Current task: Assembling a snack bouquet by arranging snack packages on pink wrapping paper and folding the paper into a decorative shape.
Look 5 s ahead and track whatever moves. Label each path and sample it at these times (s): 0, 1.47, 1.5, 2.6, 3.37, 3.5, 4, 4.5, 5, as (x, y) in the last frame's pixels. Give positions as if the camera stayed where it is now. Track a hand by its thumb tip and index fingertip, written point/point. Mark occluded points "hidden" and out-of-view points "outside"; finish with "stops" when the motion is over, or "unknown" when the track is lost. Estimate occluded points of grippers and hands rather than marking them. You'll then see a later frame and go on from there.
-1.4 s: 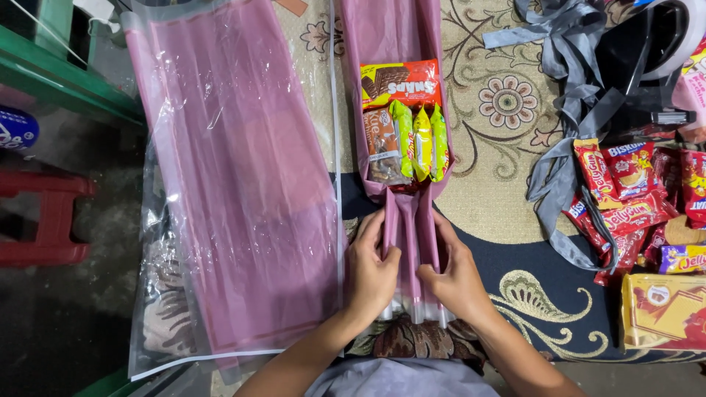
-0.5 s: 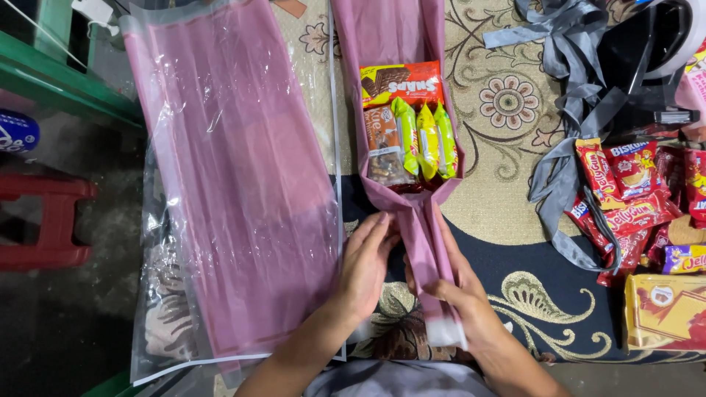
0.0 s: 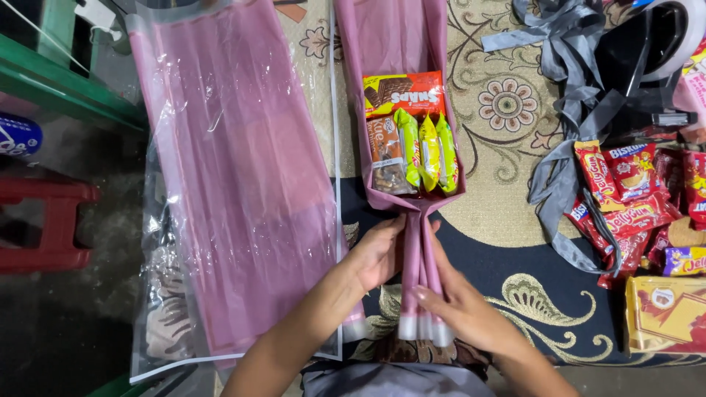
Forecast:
left hand: (410, 215)/(427, 217) (404, 234)/(401, 216) (405, 234)/(400, 215) (409, 221)/(414, 210) (405, 237)/(404, 206) (402, 227)/(406, 206) (417, 207)/(415, 218) (411, 208)/(416, 218) (410, 211)/(416, 215)
right hand: (413, 289)/(423, 222) (419, 234)/(425, 213) (418, 235)/(425, 210) (438, 244)/(422, 210) (410, 259)/(415, 207) (409, 263)/(414, 210) (408, 266)/(411, 214) (424, 258)/(417, 220) (532, 187)/(526, 198)

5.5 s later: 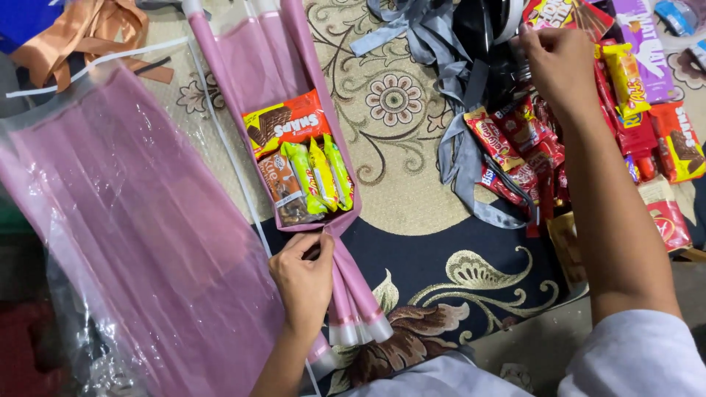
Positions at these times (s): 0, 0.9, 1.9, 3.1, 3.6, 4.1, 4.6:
strip of clear tape: hidden (527, 33) (534, 87) (329, 231) (326, 232) (314, 237) (313, 236)
left hand: (324, 238)/(330, 236) (324, 238)/(329, 239) (325, 239)/(329, 237) (325, 236)/(331, 237) (317, 238)/(321, 241) (283, 247)/(311, 234) (296, 238)/(304, 243)
right hand: (522, 27)/(511, 42) (529, 20)/(529, 38) (540, 93)/(545, 116) (338, 234)/(330, 235) (341, 220)/(328, 226) (336, 231)/(318, 236) (323, 238)/(315, 228)

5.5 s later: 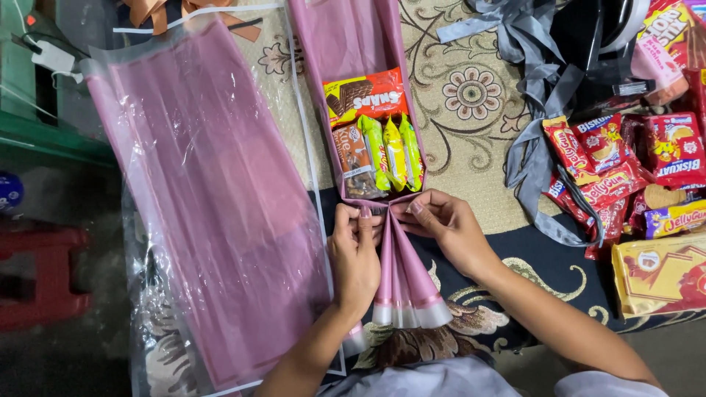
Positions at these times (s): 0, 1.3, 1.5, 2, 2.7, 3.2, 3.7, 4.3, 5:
left hand: (363, 210)/(368, 220) (363, 214)/(371, 222) (363, 214)/(371, 222) (366, 213)/(372, 220) (376, 219)/(366, 218) (381, 221)/(380, 217) (376, 223)/(386, 205) (372, 230)/(385, 211) (356, 213)/(347, 199)
right hand: (408, 202)/(401, 211) (392, 206)/(397, 209) (392, 211)/(395, 208) (396, 218)/(410, 214) (396, 219)/(395, 212) (397, 218)/(397, 211) (401, 219)/(391, 203) (408, 218)/(395, 206) (436, 198)/(433, 189)

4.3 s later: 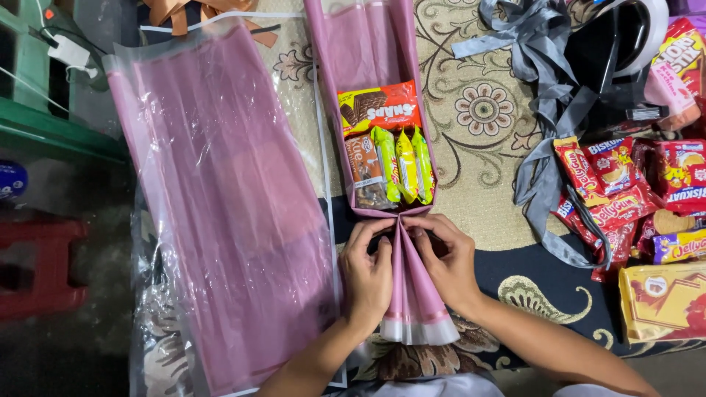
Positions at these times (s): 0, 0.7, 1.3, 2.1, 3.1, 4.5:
pink paper-wrapped snack bouquet: (385, 147) (385, 147) (387, 147) (385, 148) (387, 120) (375, 179)
left hand: (380, 242)/(394, 223) (365, 224)/(357, 210) (338, 215)/(323, 190) (371, 215)/(344, 177) (428, 266)/(406, 228) (312, 155)/(316, 162)
right hand: (417, 231)/(405, 218) (446, 212)/(443, 203) (440, 201)/(439, 171) (438, 166)/(433, 150) (391, 180)/(392, 155) (439, 194)/(440, 140)

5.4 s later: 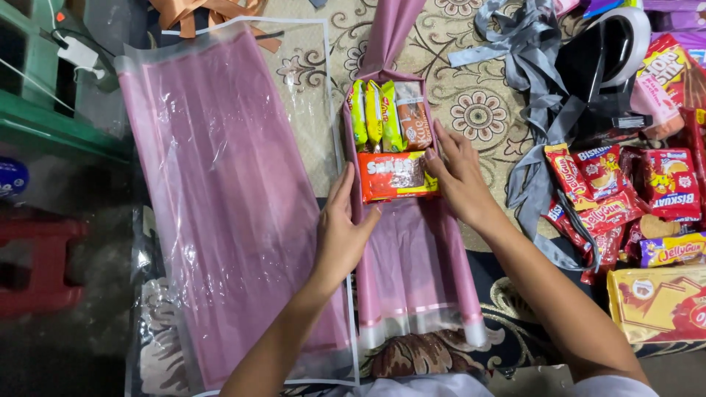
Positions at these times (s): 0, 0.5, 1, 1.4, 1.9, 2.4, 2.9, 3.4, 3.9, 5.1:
left hand: (378, 212)/(350, 162) (380, 279)/(347, 226) (379, 283)/(371, 236) (388, 271)/(384, 231) (393, 260)/(396, 219) (378, 232)/(396, 224) (394, 220)/(419, 219) (393, 222)/(405, 224) (403, 217)/(411, 227) (397, 223)/(407, 219)
right hand: (427, 153)/(436, 119) (430, 269)/(458, 216) (432, 284)/(437, 228) (420, 281)/(432, 236) (410, 258)/(401, 221) (423, 283)/(423, 217) (412, 282)/(416, 225) (411, 217)/(401, 219) (401, 206)/(400, 211) (402, 207)/(415, 217)

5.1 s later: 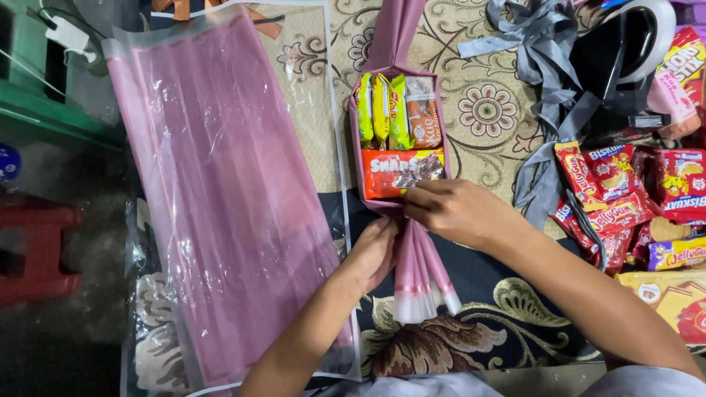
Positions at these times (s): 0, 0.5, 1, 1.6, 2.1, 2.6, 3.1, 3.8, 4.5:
strip of clear tape: hidden hidden hidden hidden (642, 78) (656, 134) (650, 158) (492, 203) hidden
left hand: (400, 220)/(411, 216) (403, 217)/(415, 214) (393, 221)/(397, 221) (390, 224)/(398, 223) (390, 224)/(394, 222) (391, 224)/(396, 223) (392, 224)/(398, 222) (394, 223)/(402, 224) (396, 224)/(410, 221)
right hand: (407, 206)/(421, 216) (424, 217)/(415, 207) (685, 87)/(680, 74) (637, 60)/(632, 106) (653, 65)/(655, 101) (656, 139)/(650, 169) (655, 163)/(647, 185) (494, 213)/(499, 210) (390, 218)/(409, 203)

